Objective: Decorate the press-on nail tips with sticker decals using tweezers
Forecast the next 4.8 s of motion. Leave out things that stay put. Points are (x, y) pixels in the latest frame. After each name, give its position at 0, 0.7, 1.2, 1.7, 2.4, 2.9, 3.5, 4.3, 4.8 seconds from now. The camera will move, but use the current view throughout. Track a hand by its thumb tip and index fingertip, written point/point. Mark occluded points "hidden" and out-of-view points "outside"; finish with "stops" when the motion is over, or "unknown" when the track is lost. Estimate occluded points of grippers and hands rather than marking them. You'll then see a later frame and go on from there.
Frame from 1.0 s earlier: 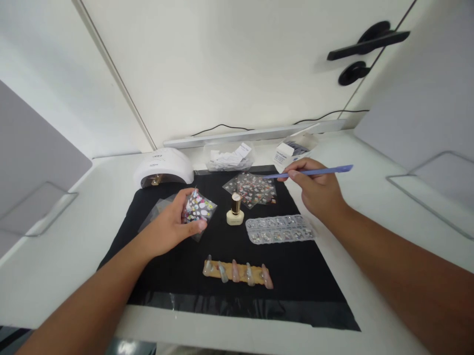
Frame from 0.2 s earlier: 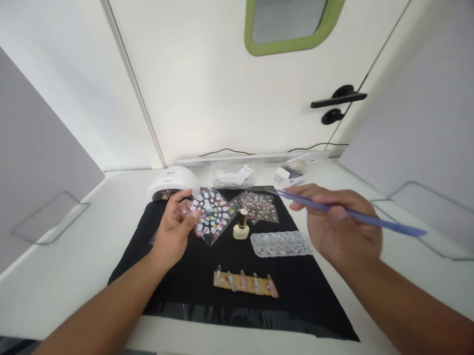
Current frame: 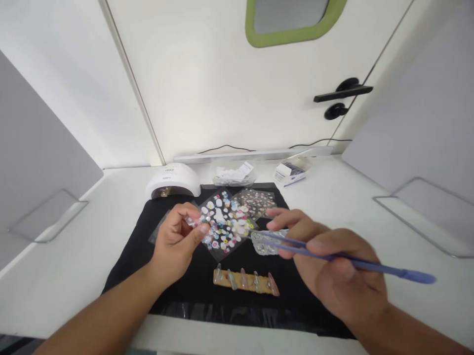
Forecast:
purple tweezers: (337, 258) (303, 253) (292, 257) (296, 263) (296, 262) (299, 262) (296, 263) (298, 249) (302, 257)
colorful sticker sheet: (224, 224) (237, 234) (235, 259) (237, 258) (234, 255) (235, 255) (230, 231) (238, 243) (239, 228)
left hand: (207, 224)/(198, 221) (218, 250)/(224, 235) (212, 251)/(224, 244) (221, 262)/(226, 236) (223, 260)/(228, 231) (221, 258)/(228, 236) (216, 241)/(215, 236) (223, 253)/(226, 240) (227, 259)/(227, 228)
right hand: (343, 266)/(310, 254) (303, 257)/(280, 252) (296, 263)/(272, 257) (296, 272)/(271, 263) (293, 270)/(269, 260) (296, 270)/(272, 260) (292, 270)/(271, 261) (299, 248)/(277, 248) (299, 262)/(275, 255)

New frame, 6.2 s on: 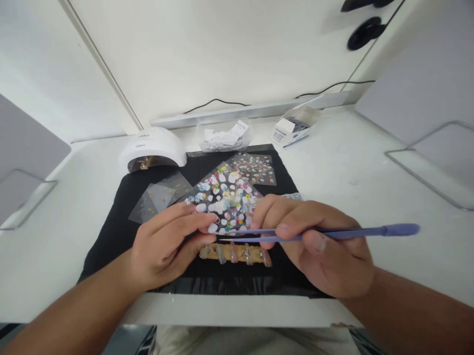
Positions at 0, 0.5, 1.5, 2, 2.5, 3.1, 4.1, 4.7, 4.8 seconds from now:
purple tweezers: (315, 236) (318, 238) (311, 236) (315, 245) (317, 247) (310, 243) stops
left hand: (207, 231)/(222, 217) (209, 238)/(219, 226) (209, 232)/(210, 204) (208, 229)/(213, 207) (204, 227)/(215, 214) (204, 227)/(214, 221) (203, 234)/(215, 228) stops
right hand: (311, 235)/(277, 239) (308, 239)/(279, 242) (312, 238)/(273, 233) (303, 250)/(270, 237) (301, 249)/(270, 238) (304, 247)/(270, 240) (305, 244)/(275, 241) (309, 246)/(274, 243) (309, 248)/(273, 245)

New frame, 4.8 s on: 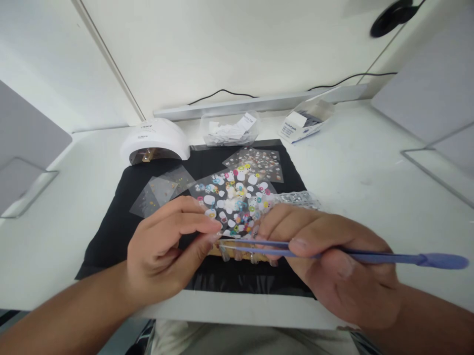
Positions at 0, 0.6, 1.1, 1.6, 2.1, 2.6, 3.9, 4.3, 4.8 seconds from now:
colorful sticker sheet: (234, 199) (235, 200) (238, 213) (239, 209) (245, 207) (245, 211) (246, 212) (244, 210) (244, 207)
left hand: (208, 232)/(224, 227) (209, 239)/(229, 233) (221, 247)/(232, 231) (220, 240)/(235, 220) (214, 218)/(221, 210) (218, 223)/(227, 218) (219, 229)/(230, 226) (219, 233)/(231, 215) (217, 235)/(233, 220)
right hand: (333, 255)/(292, 250) (330, 257)/(290, 252) (335, 257)/(292, 252) (336, 259)/(294, 255) (325, 258)/(287, 245) (323, 256)/(288, 243) (327, 254)/(290, 239) (324, 243)/(291, 238) (326, 245)/(291, 240)

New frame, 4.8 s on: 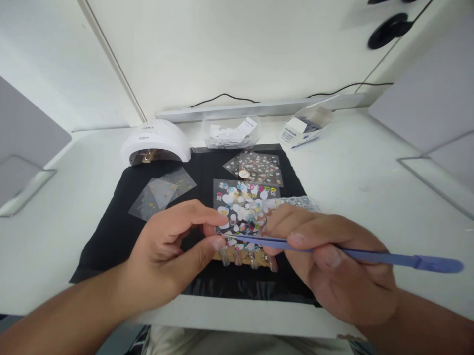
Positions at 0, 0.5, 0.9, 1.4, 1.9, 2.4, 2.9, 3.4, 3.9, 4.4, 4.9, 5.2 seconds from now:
purple tweezers: (338, 252) (339, 251) (339, 235) (293, 214) (277, 214) (279, 213) (306, 205) (290, 211) (283, 212) (272, 218) (256, 218) (259, 225)
colorful sticker sheet: (245, 211) (246, 210) (220, 184) (190, 192) stops
tiny nail decal: hidden (232, 240) (228, 230) (221, 234) (217, 243) (219, 242) (251, 245) (247, 253) (240, 252) (217, 247) (203, 244) (202, 244)
left hand: (218, 239)/(234, 224) (216, 239)/(229, 222) (198, 204)/(194, 183) (179, 193)/(178, 179) (200, 250)/(206, 233) (212, 263)/(225, 244) (213, 249)/(230, 242) (214, 249)/(233, 244) (220, 252)/(234, 242) (192, 258)/(208, 229) (190, 255)/(200, 233) (190, 256)/(200, 237)
right hand: (328, 251)/(294, 246) (327, 247)/(295, 246) (323, 224)/(298, 229) (276, 205)/(270, 211) (263, 210)/(263, 210) (263, 208)/(265, 209) (299, 198)/(293, 197) (279, 206)/(276, 206) (271, 206)/(271, 206) (253, 215)/(253, 219) (241, 215)/(235, 224) (245, 223)/(234, 232)

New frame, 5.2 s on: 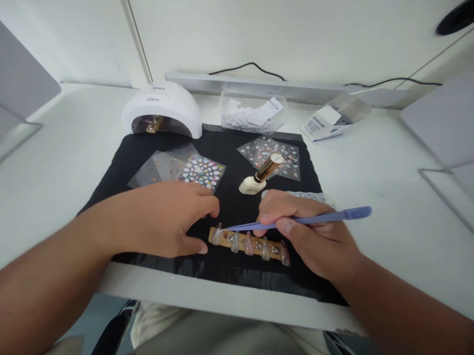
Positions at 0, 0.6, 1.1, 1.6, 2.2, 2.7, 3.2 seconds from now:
purple tweezers: (295, 222) (328, 324) (302, 322) (299, 313) (280, 301) (280, 297) hidden
left hand: (198, 240)/(210, 222) (187, 240)/(197, 216) (206, 253)/(225, 220) (212, 245)/(227, 224) (211, 241)/(225, 224) (206, 236)/(225, 219) (197, 234)/(199, 238)
right hand: (275, 216)/(260, 225) (282, 288)/(269, 288) (273, 293)/(264, 292) (265, 285)/(258, 276) (265, 281)/(253, 277) (269, 277)/(253, 275) unknown

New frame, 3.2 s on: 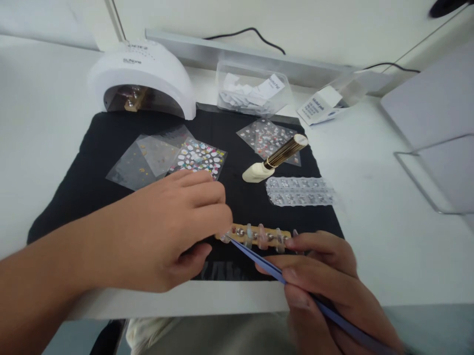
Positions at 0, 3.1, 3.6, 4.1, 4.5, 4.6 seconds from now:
colorful sticker sheet: (199, 161) (199, 161) (199, 161) (204, 163) (206, 169) (206, 169)
left hand: (205, 233)/(209, 239) (218, 228)/(235, 248) (188, 182)/(216, 185) (191, 176)/(199, 146) (187, 180)/(205, 153) (188, 180)/(205, 152)

